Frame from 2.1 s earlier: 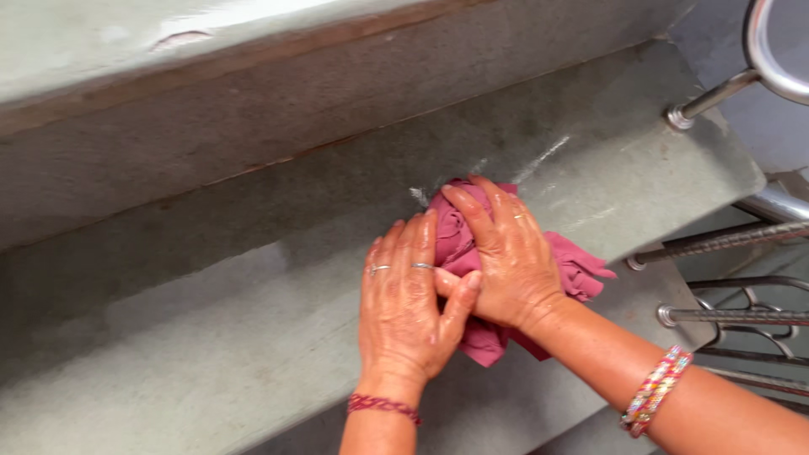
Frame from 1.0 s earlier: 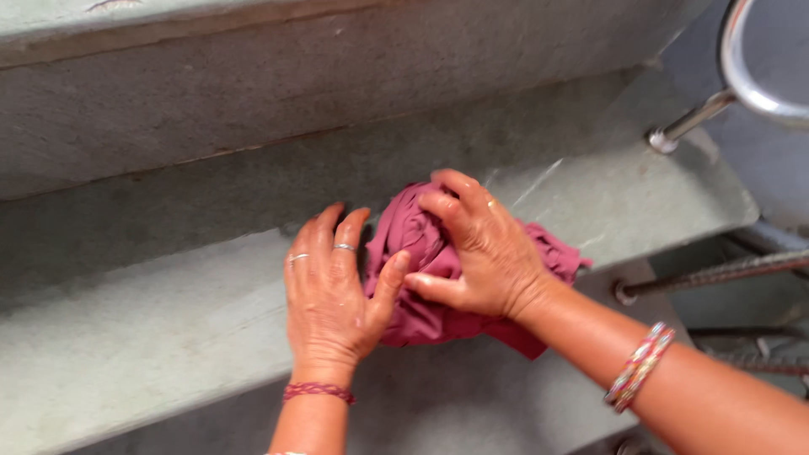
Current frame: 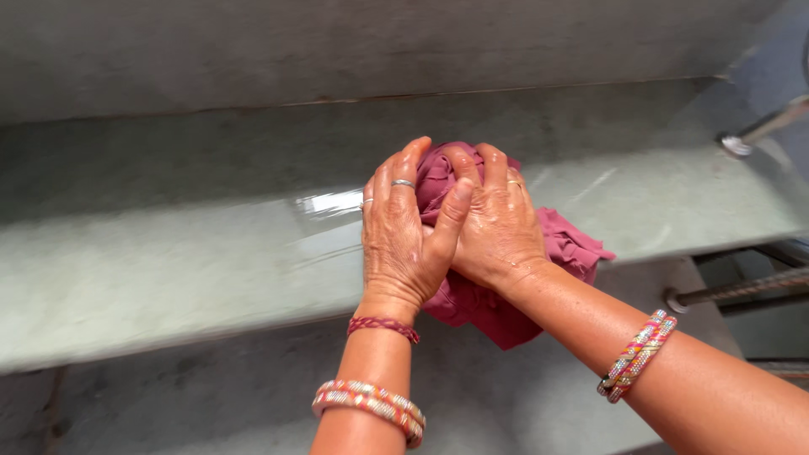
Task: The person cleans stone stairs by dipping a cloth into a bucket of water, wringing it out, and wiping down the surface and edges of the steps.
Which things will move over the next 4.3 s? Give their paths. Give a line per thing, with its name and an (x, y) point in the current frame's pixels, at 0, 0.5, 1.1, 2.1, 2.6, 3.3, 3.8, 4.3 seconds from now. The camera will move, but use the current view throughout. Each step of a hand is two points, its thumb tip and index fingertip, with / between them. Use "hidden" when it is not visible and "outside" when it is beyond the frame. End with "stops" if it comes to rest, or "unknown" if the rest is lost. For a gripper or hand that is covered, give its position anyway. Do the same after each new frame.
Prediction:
maroon cleaning cloth: (487, 240) (165, 313) (132, 322) (594, 258) (725, 230) (698, 269) (665, 273) (678, 278)
left hand: (474, 187)/(420, 138) outside outside (512, 276)/(488, 222) (539, 276)/(508, 221) (553, 272)/(521, 224) (550, 272)/(541, 231) (560, 279)/(547, 231)
right hand: (417, 222)/(452, 148) (84, 342)/(85, 213) (20, 414)/outside (580, 281)/(586, 215) (690, 270)/(779, 197) (749, 253)/(715, 246) (713, 240)/(680, 240) (784, 194)/(722, 181)

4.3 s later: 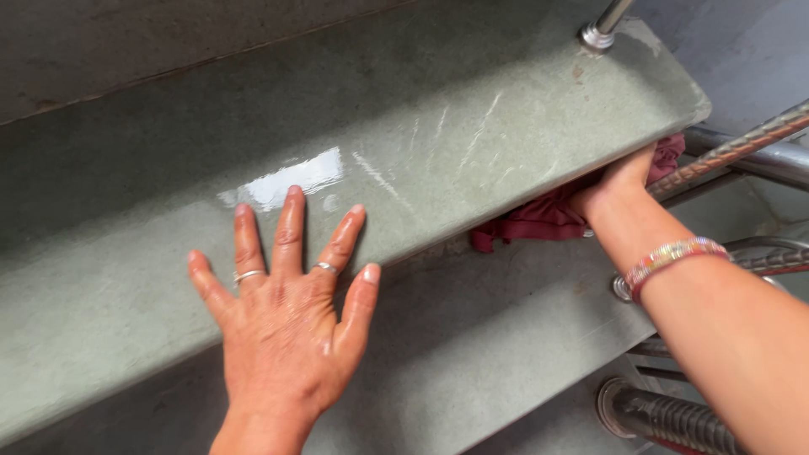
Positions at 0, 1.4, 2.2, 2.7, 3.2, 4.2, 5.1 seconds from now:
maroon cleaning cloth: (556, 212) outside outside outside outside outside outside
left hand: (373, 274)/(358, 213) outside unknown
right hand: (642, 100)/(585, 95) (84, 386)/(1, 390) outside outside outside outside outside

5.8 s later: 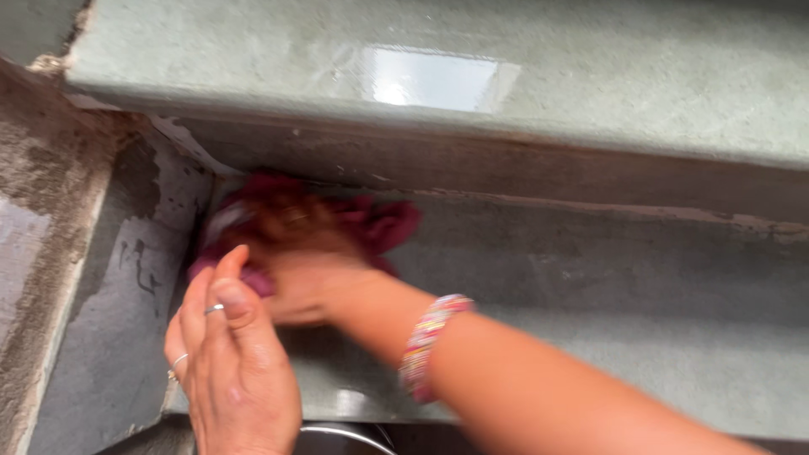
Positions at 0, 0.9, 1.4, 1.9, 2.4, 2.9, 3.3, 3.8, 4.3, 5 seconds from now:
maroon cleaning cloth: (291, 234) (512, 222) (507, 189) (484, 203) (482, 209) (497, 198) (504, 200) (549, 244) (621, 197) (466, 154)
left hand: (244, 292)/(247, 255) (494, 229)/(443, 191) (498, 187)/(461, 164) (476, 196)/(441, 169) (464, 207)/(440, 186) (477, 197)/(455, 177) (474, 191)/(454, 176) (503, 183)/(468, 143) (406, 114)/(360, 76) (296, 135)/(221, 90)
right hand: (237, 311)/(238, 239) (501, 289)/(487, 214) (475, 256)/(461, 191) (455, 260)/(439, 198) (458, 270)/(442, 212) (472, 257)/(461, 207) (477, 256)/(468, 199) (531, 279)/(516, 226) (613, 203)/(595, 180) (471, 162)/(425, 140)

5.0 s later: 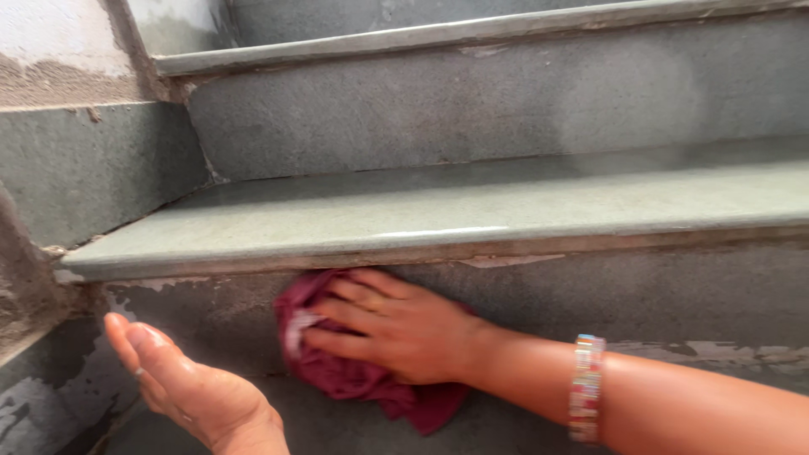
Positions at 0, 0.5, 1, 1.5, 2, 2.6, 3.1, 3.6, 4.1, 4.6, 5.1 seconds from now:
maroon cleaning cloth: (354, 348) (215, 320) (287, 356) (658, 330) (453, 314) (755, 298) outside outside outside outside outside
left hand: (170, 307)/(139, 305) (204, 291)/(92, 303) (158, 295)/(93, 307) (348, 256)/(271, 226) (463, 279)/(395, 261) (600, 277)/(493, 196) (712, 313)/(621, 203) (720, 314)/(638, 210) (802, 305)/(708, 178) outside/(727, 173) (798, 326)/(712, 207)
right hand: (365, 359)/(308, 333) (190, 334)/(147, 306) (210, 410)/(162, 362) (676, 341)/(616, 314) (440, 308)/(401, 294) (784, 312)/(727, 273) outside outside outside outside outside

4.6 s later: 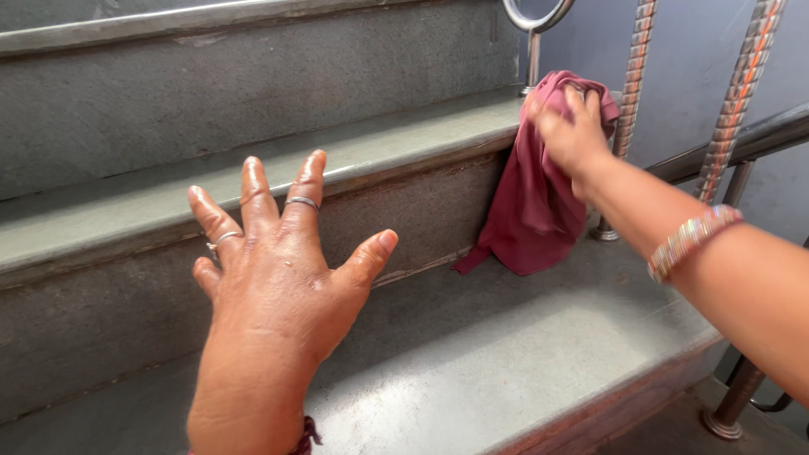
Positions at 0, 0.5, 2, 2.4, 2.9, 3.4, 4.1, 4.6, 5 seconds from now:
maroon cleaning cloth: (546, 177) (557, 172) (540, 172) (551, 173) (537, 181) (482, 190) (496, 164) (552, 168) (577, 185)
left hand: (394, 243)/(316, 155) (388, 268)/(319, 187) (398, 242)/(326, 166) (380, 249)/(301, 165) (364, 266)/(297, 192) (356, 210)/(281, 109) (388, 246)/(314, 131) (409, 255)/(338, 159) (379, 252)/(306, 188)
right hand: (537, 96)/(574, 72) (551, 81)/(598, 81) (483, 108)/(525, 93) (486, 108)/(511, 119) (492, 112)/(521, 106) (436, 132)/(464, 126) (476, 43)/(495, 28) (492, 117)/(553, 85) (496, 120)/(543, 124)

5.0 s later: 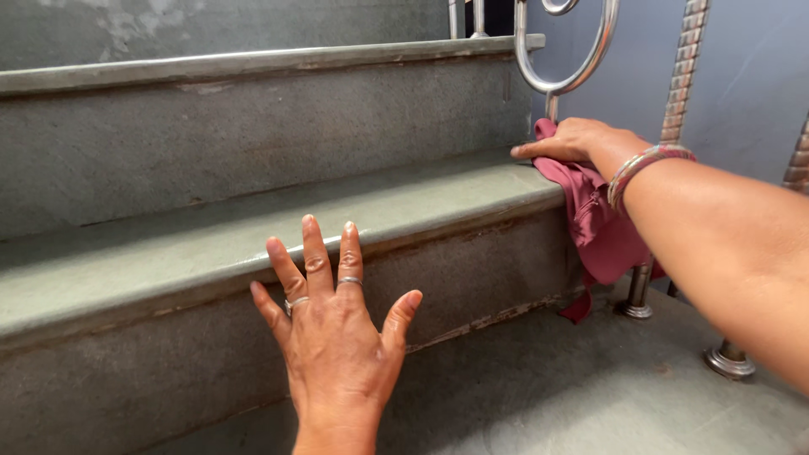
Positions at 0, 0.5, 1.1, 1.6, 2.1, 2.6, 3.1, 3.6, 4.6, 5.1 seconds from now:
maroon cleaning cloth: (597, 217) (574, 218) (463, 229) (633, 325) (592, 295) (544, 350) (610, 369) (624, 239) (615, 250) (611, 260)
left hand: (413, 285)/(343, 220) (412, 302)/(344, 223) (385, 302)/(317, 198) (429, 378)/(377, 261) (451, 408)/(409, 299) (458, 404)/(417, 300) (530, 406)/(485, 281) (487, 407)/(446, 295) (475, 412)/(439, 302) (484, 421)/(445, 302)
right hand: (517, 152)/(562, 157) (535, 147)/(581, 141) (437, 163)/(464, 140) (554, 302)/(537, 241) (539, 288)/(542, 238) (486, 387)/(475, 298) (571, 368)/(547, 317) (611, 205)/(676, 168) (592, 239)/(683, 197) (586, 212)/(612, 222)

